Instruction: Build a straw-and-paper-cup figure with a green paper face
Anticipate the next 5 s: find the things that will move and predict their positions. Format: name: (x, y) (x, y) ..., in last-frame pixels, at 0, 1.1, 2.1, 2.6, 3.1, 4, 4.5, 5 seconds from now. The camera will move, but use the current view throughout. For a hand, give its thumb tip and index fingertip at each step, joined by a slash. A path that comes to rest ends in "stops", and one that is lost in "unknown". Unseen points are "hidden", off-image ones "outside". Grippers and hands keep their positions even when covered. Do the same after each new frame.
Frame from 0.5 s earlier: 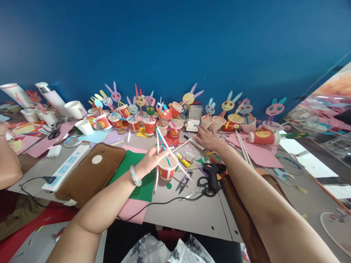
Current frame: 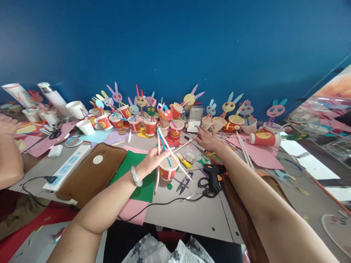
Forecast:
red paper cup with attached straws: (168, 168) (168, 168) (166, 169) (165, 169) (163, 159) (166, 157) stops
smartphone: (195, 120) (195, 120) (195, 120) (194, 123) (201, 126) (187, 143) (187, 147) (190, 150)
left hand: (172, 151)/(171, 156) (172, 151)/(170, 156) (169, 149)/(167, 149) (168, 152)/(164, 147) (156, 140)/(149, 132) (183, 167)/(180, 153) unknown
right hand: (193, 137)/(194, 130) (194, 136)/(195, 130) (197, 128)/(198, 129) (193, 127)/(198, 128) (203, 134)/(207, 137) (193, 154)/(193, 154) (193, 157)/(194, 158) (198, 154)/(196, 155)

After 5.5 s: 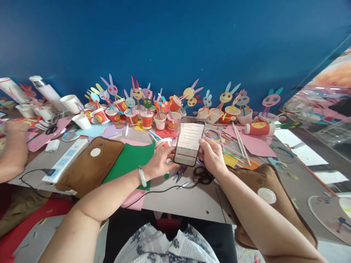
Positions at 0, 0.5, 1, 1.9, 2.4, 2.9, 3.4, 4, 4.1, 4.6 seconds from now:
right hand: (199, 137)/(200, 149) (197, 139)/(200, 149) (202, 136)/(203, 149) (200, 137)/(199, 148) (191, 147)/(189, 139) (193, 148)/(190, 141) (191, 152)/(189, 139) (189, 154)/(188, 137) stops

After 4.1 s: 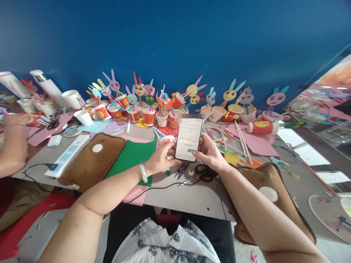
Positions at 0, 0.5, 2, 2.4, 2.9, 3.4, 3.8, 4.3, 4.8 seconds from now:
right hand: (192, 152)/(191, 134) (193, 151)/(191, 133) (201, 137)/(198, 145) (205, 134)/(202, 147) (205, 134)/(201, 148) (197, 139)/(194, 140) (200, 138)/(200, 147) (194, 144)/(192, 139) (194, 146)/(193, 140)

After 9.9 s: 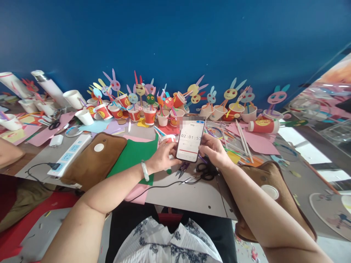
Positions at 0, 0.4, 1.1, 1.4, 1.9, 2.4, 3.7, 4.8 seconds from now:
smartphone: (191, 140) (190, 140) (189, 140) (189, 140) (195, 134) hidden (196, 108) (197, 108)
left hand: (182, 162)/(181, 150) (182, 162)/(181, 149) (181, 162)/(181, 150) (181, 161)/(181, 149) (182, 158)/(183, 145) (182, 157)/(183, 144) (180, 155)/(183, 147) (168, 139)/(162, 128)
right hand: (197, 147)/(193, 139) (196, 147)/(193, 140) (198, 148)/(193, 140) (198, 148)/(194, 141) (205, 141)/(201, 133) unknown

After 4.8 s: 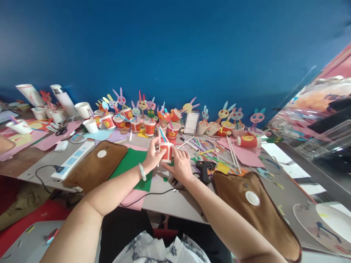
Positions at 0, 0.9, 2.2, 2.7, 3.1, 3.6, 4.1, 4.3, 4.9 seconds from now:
red paper cup with attached straws: (166, 152) (171, 152) (169, 158) (169, 160) stops
left hand: (165, 148)/(160, 139) (164, 143)/(163, 135) (170, 150)/(166, 155) (174, 164)/(172, 149) (173, 176)/(177, 158) (174, 178)/(179, 162) (174, 178)/(179, 161) (174, 178)/(180, 161) (175, 176)/(182, 156)
right hand: (162, 162)/(170, 145) (169, 162)/(179, 140) (173, 158)/(173, 158) (172, 159)/(173, 162) (172, 159)/(172, 161) (172, 159)/(173, 162) (172, 159)/(173, 162) (172, 160)/(172, 162) (171, 161)/(171, 157)

